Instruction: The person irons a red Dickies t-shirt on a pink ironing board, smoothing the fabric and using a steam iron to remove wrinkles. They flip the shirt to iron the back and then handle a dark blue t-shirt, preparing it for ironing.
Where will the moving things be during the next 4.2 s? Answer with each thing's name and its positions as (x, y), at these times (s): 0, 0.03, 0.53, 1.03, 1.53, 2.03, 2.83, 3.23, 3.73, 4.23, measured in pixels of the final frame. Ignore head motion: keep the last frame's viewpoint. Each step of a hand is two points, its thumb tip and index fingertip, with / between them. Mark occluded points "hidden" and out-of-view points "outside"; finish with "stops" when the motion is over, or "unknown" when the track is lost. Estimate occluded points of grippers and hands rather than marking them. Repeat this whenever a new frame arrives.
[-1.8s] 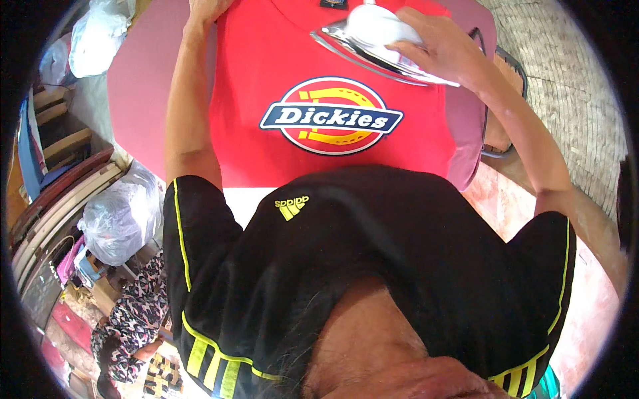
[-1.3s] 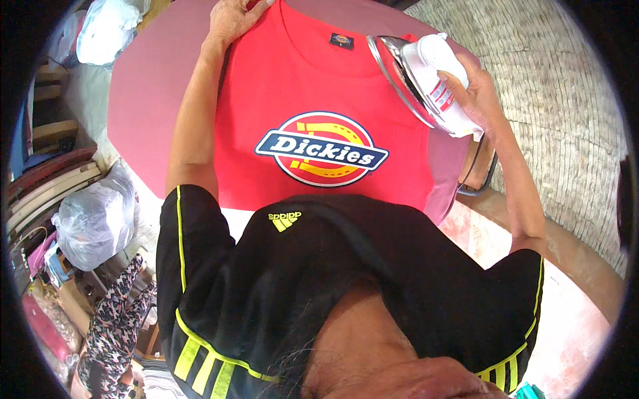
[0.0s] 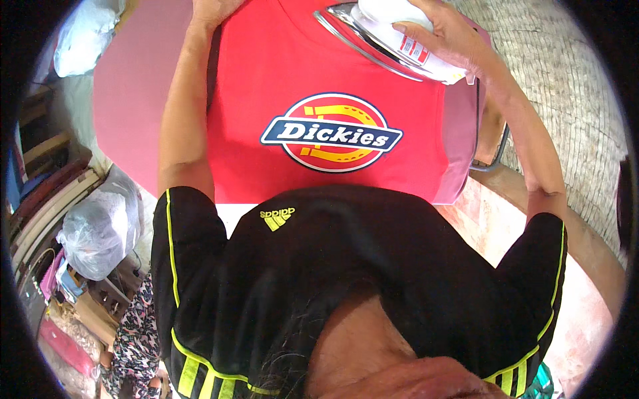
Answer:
white clothes iron: (394, 38) (397, 38) (318, 46) (295, 36) outside (297, 4) (304, 15) outside (240, 79) (198, 158)
red Dickies sleeveless shirt: (329, 110) (329, 110) (327, 114) (323, 112) (309, 115) (309, 115) (309, 115) (309, 115) (318, 125) (307, 144)
left hand: outside outside outside outside outside outside outside (185, 110)/(178, 121) (194, 137)/(190, 148) (199, 192)/(180, 196)
right hand: (399, 28)/(406, 16) (402, 31)/(408, 17) (346, 52)/(353, 28) (297, 31)/(314, 9) outside outside outside outside (251, 69)/(244, 43) (200, 155)/(187, 134)

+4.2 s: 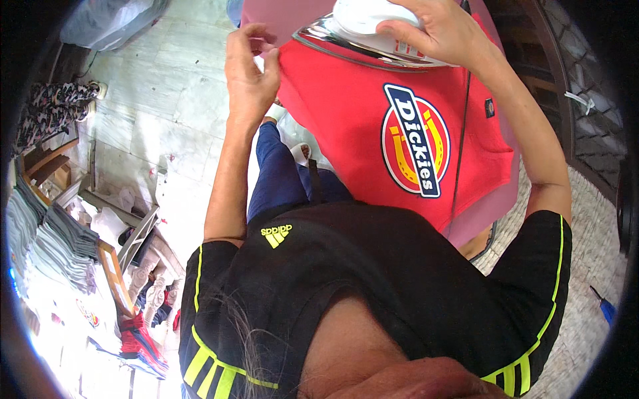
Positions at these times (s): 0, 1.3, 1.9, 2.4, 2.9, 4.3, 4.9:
white clothes iron: (371, 30) (339, 191) (356, 219) (361, 224) (338, 275) (480, 197) (479, 198)
left hand: (274, 47)/(264, 27) (351, 37)/(327, 24) (376, 98)/(400, 72) (374, 158)/(410, 144) (372, 159)/(408, 142) (382, 157)/(412, 135) (467, 52)/(482, 34)
right hand: (384, 32)/(401, 16) (349, 198)/(368, 196) (348, 229)/(365, 225) (351, 239)/(373, 242) (353, 291)/(345, 288) (519, 186)/(512, 187) (500, 198)/(501, 203)

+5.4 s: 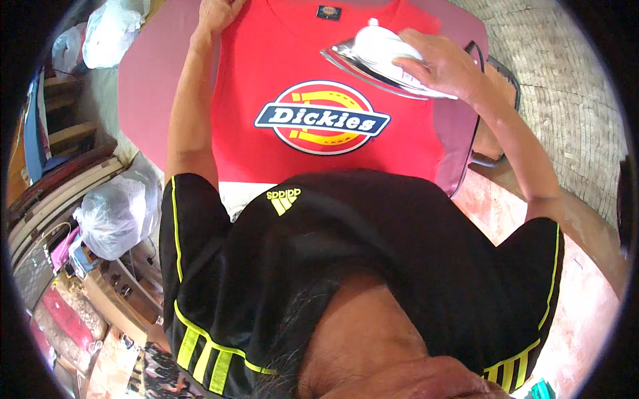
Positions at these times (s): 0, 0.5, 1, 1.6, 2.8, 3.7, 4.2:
white clothes iron: (384, 60) (308, 33) (399, 31) (290, 19) (473, 139) (499, 120) (489, 127)
left hand: outside outside outside outside (231, 103)/(212, 82) (205, 140)/(184, 134) (197, 143)/(184, 147)
right hand: (396, 61)/(399, 42) (302, 29)/(314, 14) (394, 11)/(398, 5) outside (492, 121)/(498, 116) (523, 98)/(521, 100) (524, 106)/(536, 106)

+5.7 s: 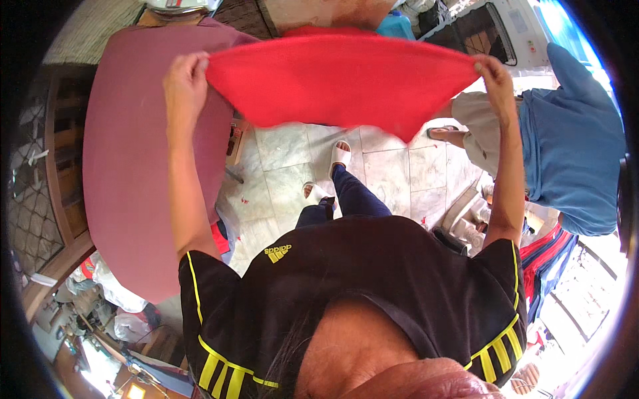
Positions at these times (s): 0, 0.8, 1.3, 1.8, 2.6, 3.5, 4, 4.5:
red Dickies sleeveless shirt: (339, 82) (342, 87) (342, 90) (345, 88) (325, 95) stops
red Dickies shirt: (220, 237) (220, 237) (220, 237) (220, 237) (220, 237) (196, 217) (195, 218) (178, 237)
left hand: (204, 60)/(204, 54) (268, 121)/(266, 121) (278, 117)/(273, 117) (272, 148)/(271, 148) (262, 234)/(263, 232) (227, 236)/(231, 243) (227, 237)/(229, 240) (193, 244)/(192, 244)
right hand: (475, 65)/(473, 57) (416, 124)/(417, 123) (400, 132)/(402, 130) (389, 136)/(397, 122) (189, 210)/(178, 213) (151, 200)/(137, 182) stops

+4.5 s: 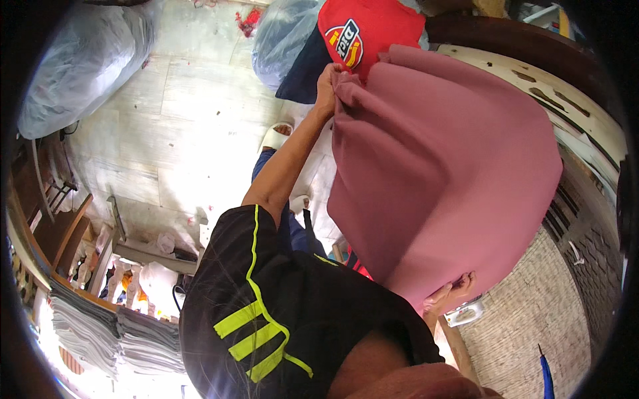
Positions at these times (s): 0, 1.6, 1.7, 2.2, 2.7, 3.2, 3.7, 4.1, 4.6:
red Dickies shirt: (364, 35) (477, 278) (480, 293) (474, 293) stops
phone in brown flip case: (392, 192) (392, 192) (392, 192) (392, 192) (392, 192) (392, 192) (386, 140) (393, 110) (368, 153)
right hand: (449, 284)/(467, 273) (526, 347)/(537, 345) (508, 329)/(519, 329) (408, 330)/(413, 331) (333, 265)/(336, 262) (298, 249)/(300, 245) (309, 241)/(311, 237) (307, 242)/(310, 239) (318, 231)/(319, 227)

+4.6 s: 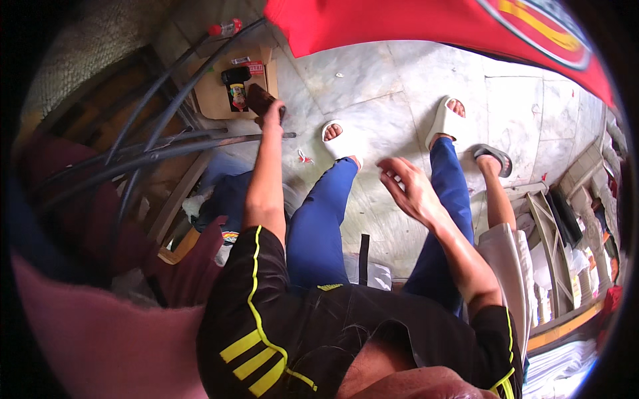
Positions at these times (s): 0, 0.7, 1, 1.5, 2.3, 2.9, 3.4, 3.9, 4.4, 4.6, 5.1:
phone in brown flip case: (263, 102) (407, 181) (485, 215) outside (400, 146) (367, 150) (305, 113) (244, 114) (227, 103) (230, 100) hidden
left hand: (273, 102)/(267, 105) (380, 201)/(340, 156) (426, 212)/(336, 128) (455, 258)/(317, 96) (364, 272)/(340, 135) (371, 246)/(333, 135) (331, 148)/(326, 124) (250, 118)/(248, 116) (233, 105)/(231, 105) (245, 109)/(241, 108) (431, 192)/(432, 173)
right hand: (381, 178)/(379, 167) (375, 158)/(394, 119) (458, 161)/(434, 88) (510, 234)/(455, 122) (454, 79)/(393, 58) (412, 100)/(376, 93) (313, 140)/(325, 99) (400, 136)/(399, 124) (426, 137)/(425, 129) (428, 140)/(427, 131) (477, 159)/(461, 136)

